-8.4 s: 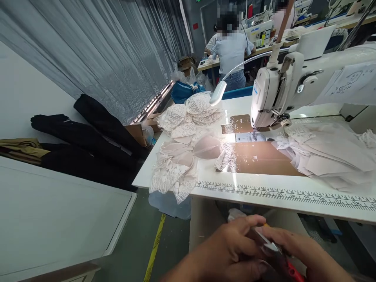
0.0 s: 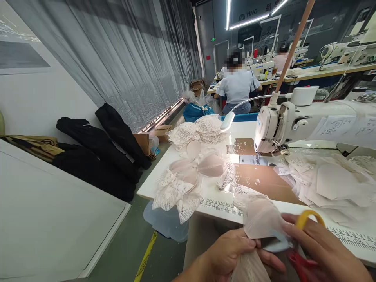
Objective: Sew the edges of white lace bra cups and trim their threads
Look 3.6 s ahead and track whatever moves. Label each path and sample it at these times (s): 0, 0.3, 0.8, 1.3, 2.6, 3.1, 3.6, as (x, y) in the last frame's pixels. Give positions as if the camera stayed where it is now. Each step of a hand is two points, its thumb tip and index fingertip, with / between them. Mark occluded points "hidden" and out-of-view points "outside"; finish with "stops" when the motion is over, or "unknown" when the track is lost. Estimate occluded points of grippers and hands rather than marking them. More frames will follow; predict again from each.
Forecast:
red and yellow handled scissors: hidden (264, 213) (264, 237) (263, 266) (266, 269) (280, 270) (298, 271)
white lace bra cup pair: (256, 235) (246, 240) (241, 236) (241, 240) (241, 238) (254, 243) (258, 257)
left hand: (256, 243)/(262, 244) (247, 253)/(250, 258) (237, 236)/(240, 250) (241, 244)/(240, 253) (241, 242)/(236, 256) (256, 244)/(261, 252) outside

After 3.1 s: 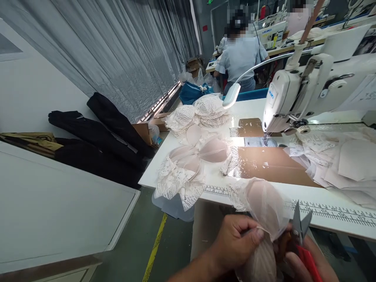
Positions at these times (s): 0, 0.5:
red and yellow handled scissors: (290, 254) (314, 259)
white lace bra cup pair: (263, 230) (267, 244)
left hand: (266, 232)/(269, 238) outside

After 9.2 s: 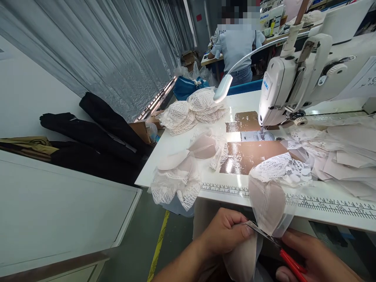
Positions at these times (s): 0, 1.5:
red and yellow handled scissors: (278, 248) (306, 272)
white lace bra cup pair: (260, 219) (282, 274)
left hand: (257, 231)/(252, 239) outside
right hand: (281, 269)/(253, 231) outside/(270, 236)

